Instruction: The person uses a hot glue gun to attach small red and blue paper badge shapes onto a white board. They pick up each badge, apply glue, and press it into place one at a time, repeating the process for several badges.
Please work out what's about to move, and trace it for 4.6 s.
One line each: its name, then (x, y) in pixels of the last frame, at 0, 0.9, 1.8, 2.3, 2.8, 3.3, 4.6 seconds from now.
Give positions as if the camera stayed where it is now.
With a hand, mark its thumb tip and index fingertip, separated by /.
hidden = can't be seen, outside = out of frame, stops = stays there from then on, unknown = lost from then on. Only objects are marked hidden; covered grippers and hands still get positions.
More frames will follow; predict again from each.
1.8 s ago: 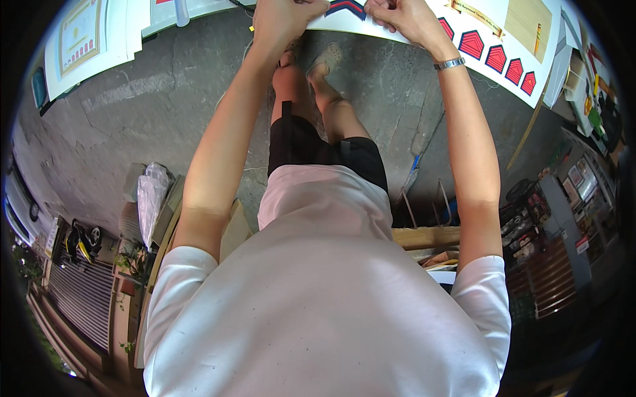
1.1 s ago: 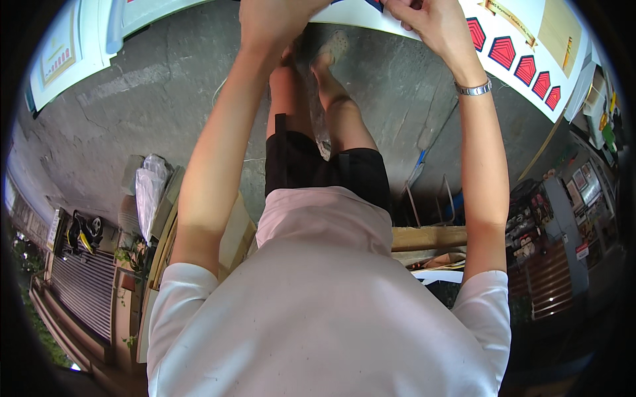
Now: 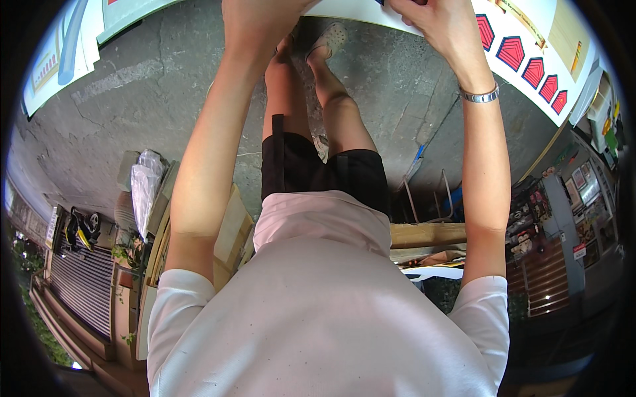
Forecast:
left hand: outside outside outside/(313, 2) outside (306, 4)/outside (340, 28)/outside (367, 46)/outside
right hand: outside/(402, 1) (398, 15)/outside (388, 25)/outside (391, 22)/outside (400, 40)/(411, 4) (377, 37)/(376, 4) (378, 45)/(375, 8)

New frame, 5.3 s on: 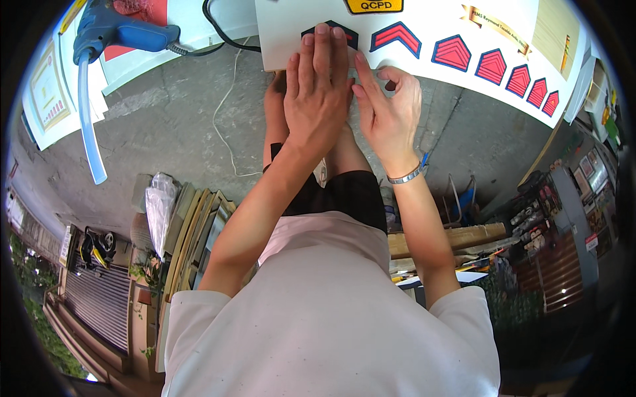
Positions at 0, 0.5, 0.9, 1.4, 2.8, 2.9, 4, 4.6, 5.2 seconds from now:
left hand: (344, 77)/(338, 34) (344, 76)/(335, 35) (343, 76)/(337, 35) (341, 77)/(336, 35) (263, 81)/(272, 90) (245, 112)/(249, 126) (263, 150)/(256, 153) (273, 25)/(265, 43) (311, 40)/(306, 40)
right hand: (356, 84)/(353, 54) (352, 83)/(349, 48) (354, 79)/(350, 46) (349, 77)/(350, 43) (350, 114)/(351, 84) (371, 144)/(371, 127) (419, 144)/(411, 150) (409, 108)/(419, 86) (347, 72)/(350, 36)

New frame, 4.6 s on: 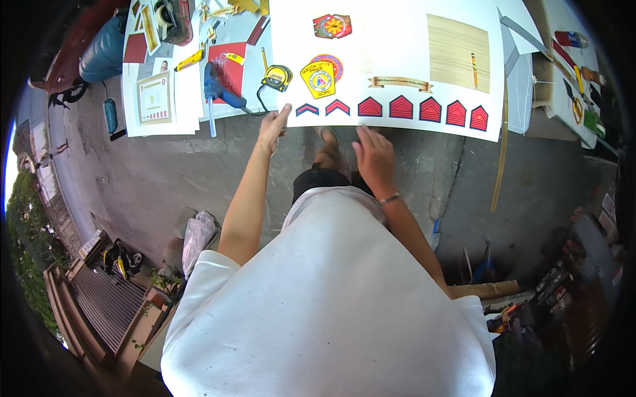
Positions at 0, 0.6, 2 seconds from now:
left hand: (289, 105)/(288, 116) (306, 114)/(307, 115) (303, 109)/(303, 111)
right hand: (356, 146)/(361, 133) (325, 131)/(325, 111) (312, 130)/(311, 110)

